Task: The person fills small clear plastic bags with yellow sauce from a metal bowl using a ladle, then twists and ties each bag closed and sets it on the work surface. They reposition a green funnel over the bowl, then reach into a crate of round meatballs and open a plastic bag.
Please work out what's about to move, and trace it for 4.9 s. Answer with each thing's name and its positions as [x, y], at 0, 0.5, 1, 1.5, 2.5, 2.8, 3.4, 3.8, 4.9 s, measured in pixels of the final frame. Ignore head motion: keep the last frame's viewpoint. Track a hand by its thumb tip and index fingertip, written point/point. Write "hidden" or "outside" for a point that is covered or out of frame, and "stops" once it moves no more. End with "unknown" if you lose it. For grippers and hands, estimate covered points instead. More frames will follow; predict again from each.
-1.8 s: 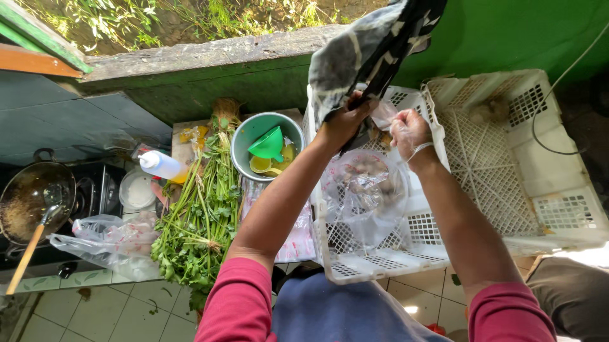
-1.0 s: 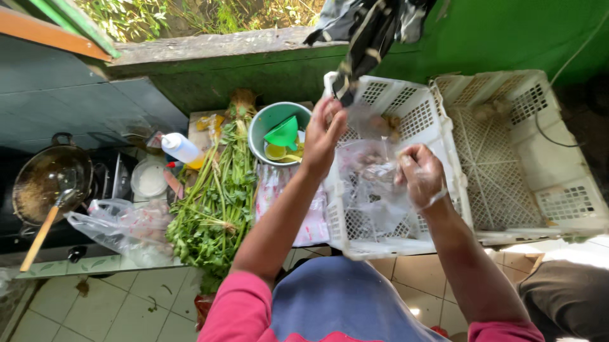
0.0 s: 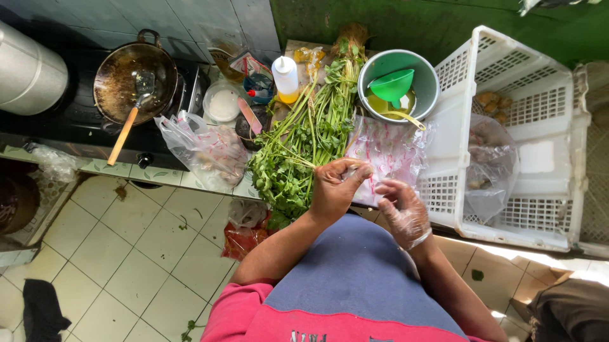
small clear plastic bag: [372, 182] [386, 195] [391, 198] [384, 187] [403, 160] [408, 160] [421, 154] [425, 153] [439, 179]
left hand: [368, 169]/[369, 168] [379, 201]/[382, 193] [390, 209]/[382, 204] [385, 197]/[385, 195] [402, 163]/[399, 152] [409, 163]/[408, 156] [420, 150]/[422, 143] [429, 148]/[430, 141] [428, 177]/[430, 180]
right hand: [380, 202]/[384, 184] [397, 200]/[401, 184] [395, 204]/[394, 191] [393, 188]/[392, 177] [411, 156]/[413, 151] [407, 158]/[413, 152] [424, 155]/[426, 149] [427, 157]/[423, 157] [449, 171]/[446, 176]

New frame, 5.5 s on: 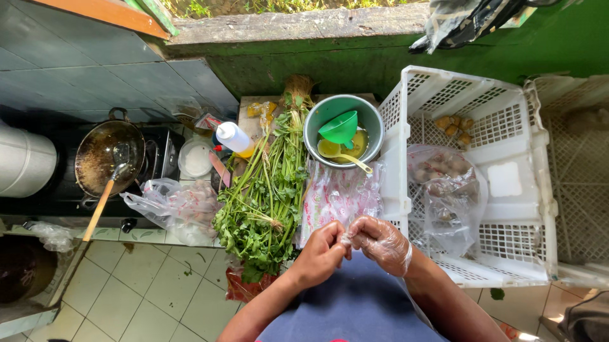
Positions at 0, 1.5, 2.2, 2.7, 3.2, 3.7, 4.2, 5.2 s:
small clear plastic bag: [347, 238] [276, 239] [342, 222] [360, 223] [291, 216] [275, 213] [262, 213] [259, 216]
left hand: [344, 247]/[342, 247] [266, 237]/[269, 234] [347, 236]/[344, 230] [361, 231]/[360, 216] [293, 222]/[289, 209] [284, 221]/[282, 214] [279, 213]/[269, 211] [275, 215]/[267, 216]
right hand: [354, 239]/[353, 239] [291, 245]/[286, 245] [345, 211]/[343, 204] [358, 222]/[361, 207] [287, 235]/[284, 217] [263, 238]/[271, 221] [320, 125]/[317, 122] [306, 150]/[310, 150]

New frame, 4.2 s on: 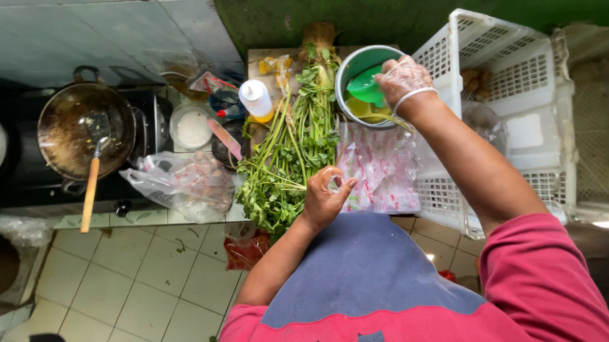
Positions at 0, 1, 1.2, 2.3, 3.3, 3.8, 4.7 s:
small clear plastic bag: [334, 182] [330, 185] [330, 185] [369, 114] hidden hidden hidden
green plastic funnel: [367, 85] [376, 94] [377, 91] [408, 79] [334, 126] [282, 183] [289, 198]
yellow plastic ladle: [371, 113] [371, 113] [371, 113] [371, 113] [371, 113] [362, 110] [371, 99]
left hand: [355, 181]/[341, 179] [349, 183]/[338, 185] [349, 182]/[338, 184] [381, 113]/[370, 106] [349, 149]/[346, 145] [292, 186]/[289, 176] [309, 202]/[306, 187]
right hand: [385, 85]/[379, 81] [376, 113]/[381, 113] [377, 112]/[381, 111] [447, 105]/[457, 102] [389, 133]/[394, 114] [395, 118]/[403, 113] [397, 97]/[398, 97]

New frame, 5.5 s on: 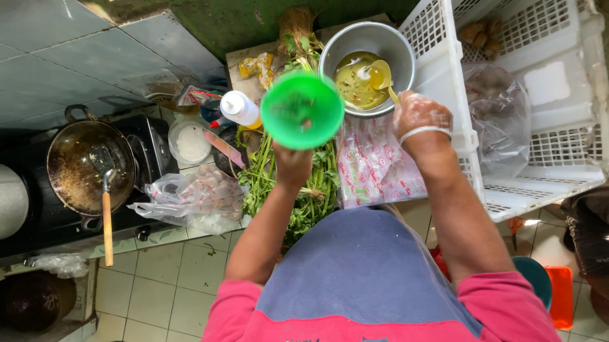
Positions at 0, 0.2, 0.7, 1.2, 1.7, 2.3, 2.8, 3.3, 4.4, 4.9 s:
small clear plastic bag: hidden hidden hidden hidden hidden hidden hidden hidden [337, 127] [323, 146]
green plastic funnel: [303, 110] [309, 47] [309, 58] [294, 113] [294, 108] [348, 79] [354, 109] [353, 95] [311, 80] [341, 111]
yellow plastic ladle: [383, 79] [385, 76] [373, 69] [368, 81] [350, 86] [383, 51] [370, 104] [362, 110] [389, 84] [389, 84]
left hand: [310, 131]/[310, 123] [323, 83]/[326, 78] [322, 91]/[326, 94] [303, 136]/[312, 118] [303, 130]/[306, 128] [342, 107]/[337, 96] [353, 126]/[351, 112] [354, 123]/[360, 121] [336, 118]/[342, 107] [341, 141]/[343, 133]
right hand: [402, 102]/[403, 105] [405, 98]/[407, 99] [397, 87]/[395, 82] [392, 97]/[389, 93] [389, 105]/[382, 102] [456, 79]/[444, 77] [433, 163]/[425, 153] [434, 160]/[427, 151] [416, 127]/[447, 67] [365, 155]/[358, 143]

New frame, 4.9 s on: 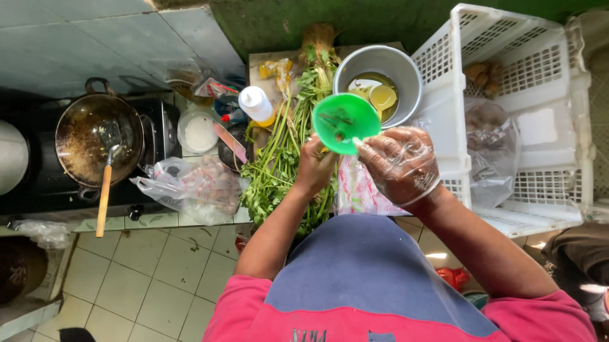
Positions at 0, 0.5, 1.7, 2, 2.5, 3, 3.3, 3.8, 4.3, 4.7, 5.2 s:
small clear plastic bag: [324, 150] [322, 170] [371, 213] [355, 214] [291, 253] [305, 265] [332, 249] [336, 244] [345, 266] [349, 261] [342, 262]
green plastic funnel: [345, 123] [423, 48] [377, 90] stops
left hand: [342, 149]/[344, 141] [326, 169]/[330, 162] [384, 215]/[372, 195] [357, 220]/[357, 213] [295, 256]/[297, 242] [306, 265]/[307, 255] [331, 255]/[332, 246] [332, 253]/[335, 246] [349, 264]/[344, 248] [340, 259]/[341, 250] [338, 257]/[336, 247]
right hand: [362, 160]/[358, 148] [405, 90]/[411, 90] [391, 216]/[391, 207] [368, 212]/[376, 206] [297, 258]/[287, 254] [309, 265]/[306, 263] [347, 256]/[338, 248] [368, 220]/[373, 221] [358, 265]/[352, 268] [360, 260]/[357, 256] [344, 271]/[342, 259]

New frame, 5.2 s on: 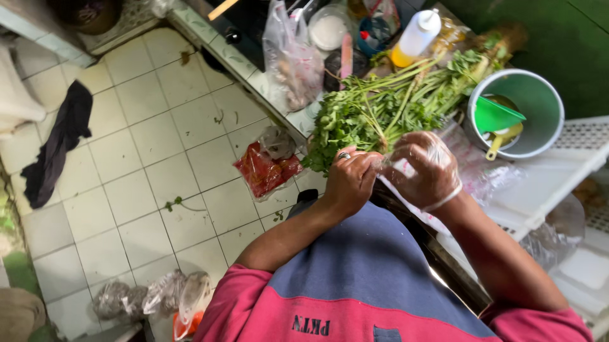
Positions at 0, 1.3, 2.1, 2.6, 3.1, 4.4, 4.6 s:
small clear plastic bag: [381, 165] [365, 138] [349, 146] [358, 133] [348, 116] [296, 95] [274, 83]
left hand: [377, 164]/[380, 157] [358, 145]/[361, 137] [352, 143]/[356, 140] [357, 138]/[361, 123] [360, 98]/[372, 89] [305, 105]/[307, 92] [287, 98]/[292, 88]
right hand: [380, 168]/[391, 156] [383, 131]/[382, 135] [363, 150]/[363, 120] [362, 129]/[362, 124] [357, 104]/[350, 75] [293, 104]/[284, 79] [277, 84]/[267, 85]

